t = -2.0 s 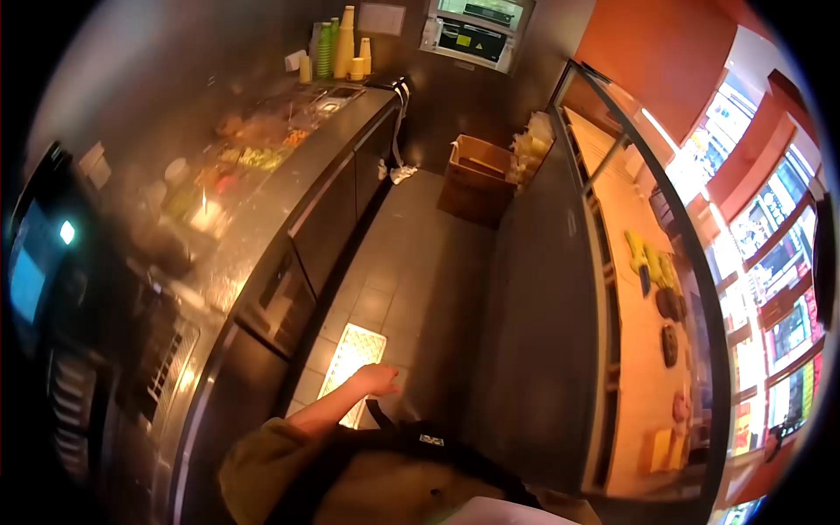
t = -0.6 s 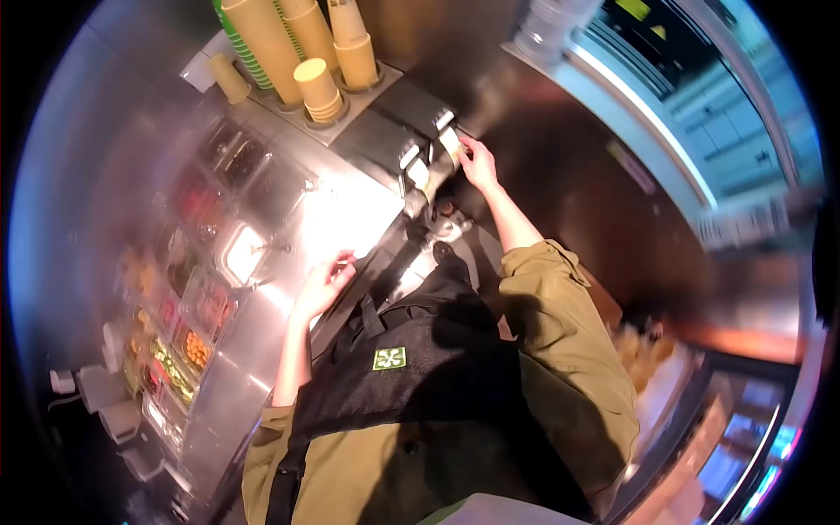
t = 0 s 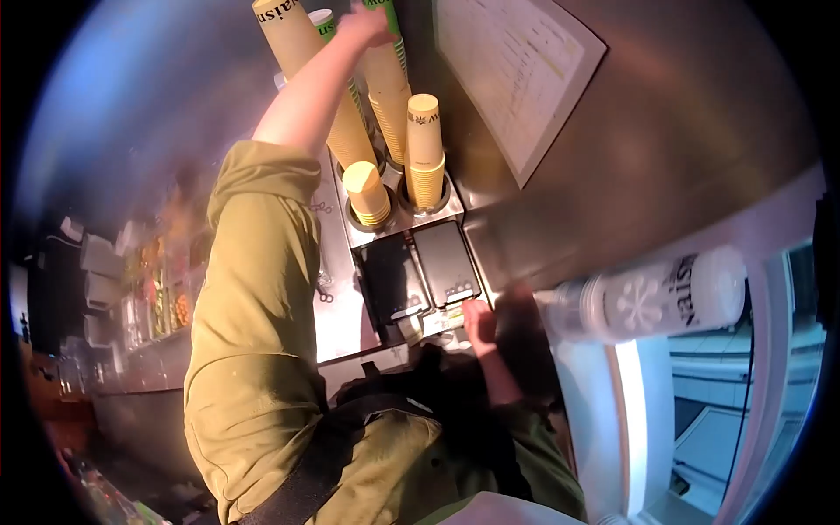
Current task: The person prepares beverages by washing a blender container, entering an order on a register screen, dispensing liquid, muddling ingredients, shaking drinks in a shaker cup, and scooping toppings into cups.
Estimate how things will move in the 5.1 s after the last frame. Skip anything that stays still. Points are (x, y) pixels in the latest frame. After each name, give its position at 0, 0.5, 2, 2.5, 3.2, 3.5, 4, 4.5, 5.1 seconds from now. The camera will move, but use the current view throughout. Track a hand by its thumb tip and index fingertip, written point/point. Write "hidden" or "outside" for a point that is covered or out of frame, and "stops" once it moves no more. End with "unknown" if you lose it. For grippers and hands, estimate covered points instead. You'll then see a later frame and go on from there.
yellow paper cup: hidden hidden (134, 425) (120, 378) (122, 360) (124, 360) (127, 360) (124, 350) (111, 394)
metal tongs: hidden hidden hidden (159, 327) (157, 329) (156, 326) (156, 324) (119, 343) hidden
bunch of lime slices: hidden hidden hidden hidden hidden hidden (151, 327) (116, 346) hidden

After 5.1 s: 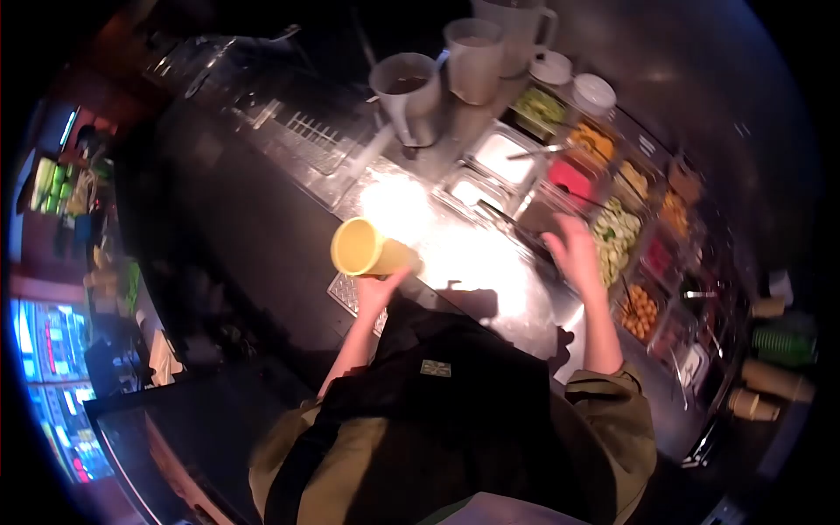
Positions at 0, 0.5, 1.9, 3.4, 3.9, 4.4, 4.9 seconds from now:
yellow paper cup: (369, 249) (262, 182) (192, 53) (210, 74) stops
clear shaker cup: hidden hidden (198, 68) (189, 85) (197, 87) (193, 98) (177, 126)
metal ice scoop: hidden hidden (187, 87) (260, 90) (216, 69) (182, 73) (192, 98)
left hand: (407, 271)/(392, 253) (265, 221)/(264, 191) (200, 64)/(201, 46) (195, 83)/(184, 83) (207, 85)/(200, 74) (204, 91)/(195, 79) (178, 130)/(178, 118)
right hand: (550, 239)/(560, 219) (255, 208)/(267, 166) (193, 48)/(193, 46) (273, 95)/(281, 100) (245, 75)/(247, 79) (215, 63)/(223, 60) (229, 107)/(235, 105)

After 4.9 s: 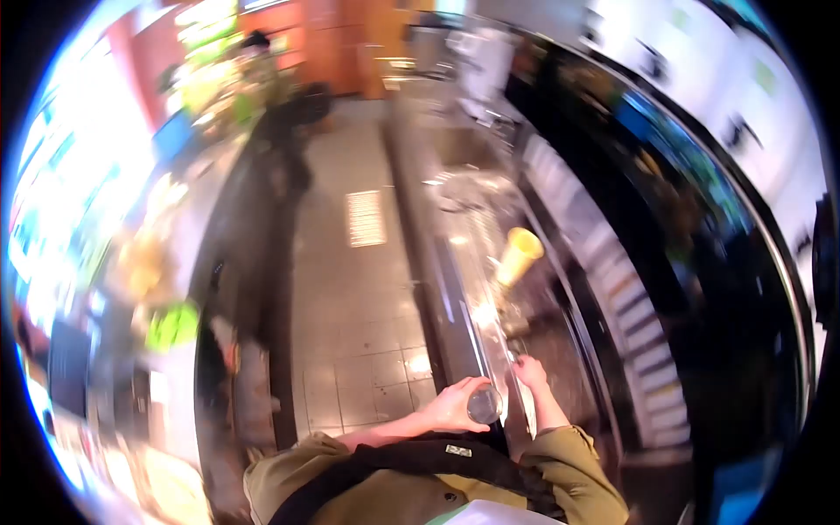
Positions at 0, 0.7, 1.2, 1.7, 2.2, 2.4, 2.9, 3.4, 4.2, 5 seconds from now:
clear shaker cup: (483, 403) outside outside outside outside outside outside outside stops
metal ice scoop: (513, 335) (567, 424) stops
left hand: (486, 426)/(490, 380) outside outside outside outside outside outside outside stops
right hand: (516, 368)/(520, 368) outside outside unknown

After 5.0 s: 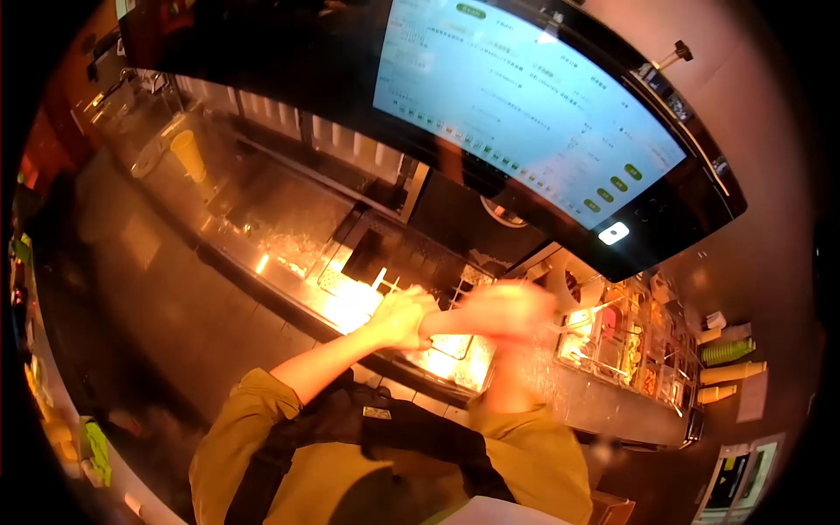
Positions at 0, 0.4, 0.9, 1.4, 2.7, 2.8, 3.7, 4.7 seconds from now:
clear shaker cup: (419, 320) (412, 308) (470, 243) (476, 240) (470, 242) (468, 245) (468, 263) (468, 263)
metal ice scoop: hidden hidden (252, 225) (252, 225) (252, 225) (252, 225) hidden (282, 207)
long white muddler: (475, 319) (557, 348) (553, 286) (450, 362) (496, 348) (497, 343) (488, 344) (488, 344)
left hand: (426, 345)/(430, 316) (410, 334)/(437, 288) (487, 238)/(487, 192) (492, 242)/(490, 192) (481, 257)/(473, 190) (480, 260)/(474, 193) (228, 371)/(219, 358) (186, 141)/(180, 133)
right hand: (465, 322)/(459, 317) (677, 387)/(665, 292) (556, 251)/(608, 216) (462, 369)/(457, 358) (464, 411)/(463, 407) (469, 405)/(468, 400) (364, 329)/(366, 325) (299, 221)/(309, 225)

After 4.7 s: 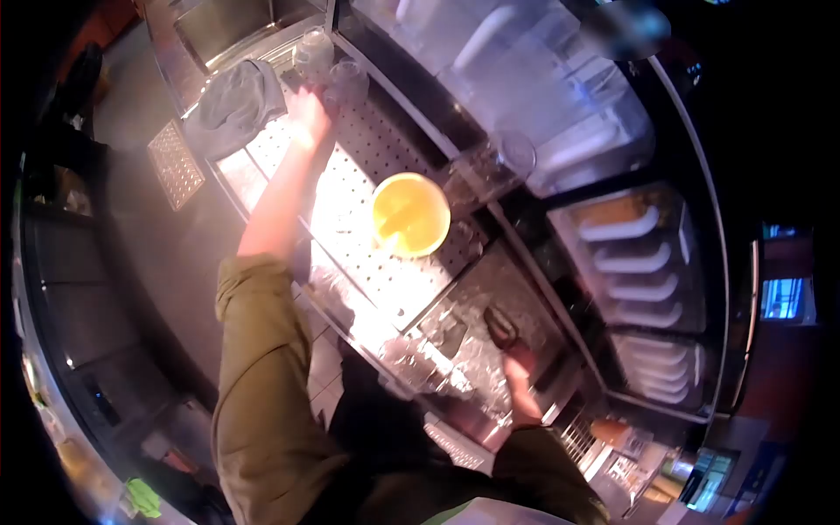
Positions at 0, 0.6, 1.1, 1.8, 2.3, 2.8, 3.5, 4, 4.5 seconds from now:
clear shaker cup: (614, 433) (614, 433) (614, 433) (614, 433) (614, 433) (614, 433) (611, 432) (568, 475) outside
clear domed shaker lid: (345, 83) hidden hidden hidden (236, 361) (530, 435) (645, 452) (582, 492) outside
metal ice scoop: (501, 328) (521, 322) (578, 448) (633, 474) (550, 416) (514, 388) (454, 338) stops
left hand: (334, 104)/(321, 78) (348, 84)/(346, 56) (352, 67)/(362, 44) (234, 191)/(179, 165) (202, 381)/(231, 332) (518, 463)/(557, 420) (621, 418)/(619, 423) (587, 468)/(587, 454) outside/(488, 524)
right hand: (507, 341)/(513, 345) (524, 340)/(516, 349) (565, 467)/(557, 468) (629, 485)/(616, 487) (563, 439)/(552, 445) (555, 442)/(567, 408) (642, 462)/(654, 451) (619, 508)/(609, 494) outside

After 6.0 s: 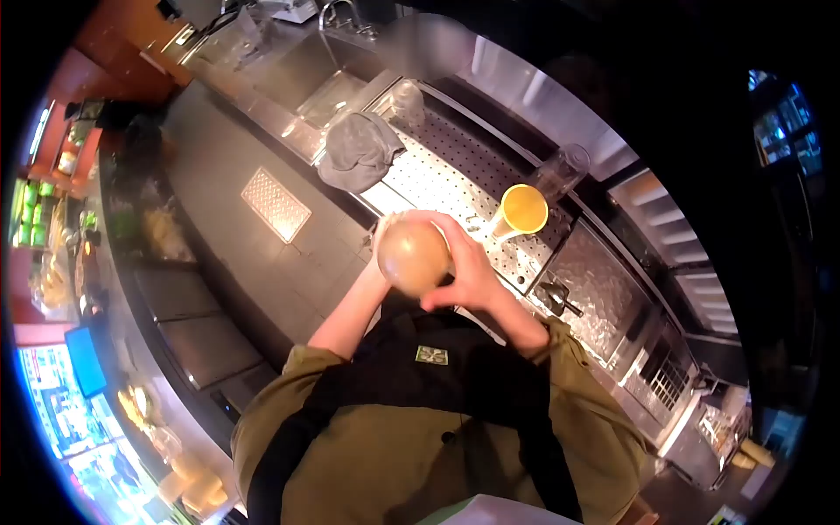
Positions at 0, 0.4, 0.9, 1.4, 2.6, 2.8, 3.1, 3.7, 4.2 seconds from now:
yellow paper cup: (520, 211) (520, 211) (520, 211) (520, 211) (526, 215) (528, 216) (527, 216) (235, 234) (107, 322)
clear shaker cup: (415, 256) (432, 222) (497, 232) (545, 271) (554, 244) (554, 242) (556, 243) (400, 258) (176, 275)
clear domed shaker lid: hidden (410, 186) (477, 167) (440, 182) (439, 183) (439, 183) (439, 183) (439, 183) hidden
left hand: (408, 226)/(429, 222) (369, 138)/(436, 142) (474, 112)/(477, 103) (451, 189)/(441, 135) (510, 227)/(530, 167) (511, 232)/(532, 176) (517, 231)/(536, 174) (228, 258)/(185, 218) (108, 324)/(91, 321)
right hand: (421, 319)/(422, 225) (431, 252)/(429, 175) (456, 263)/(528, 212) (522, 282)/(577, 243) (546, 278)/(579, 222) (548, 279)/(580, 222) (548, 282)/(583, 221) (388, 293)/(416, 212) (172, 288)/(172, 238)

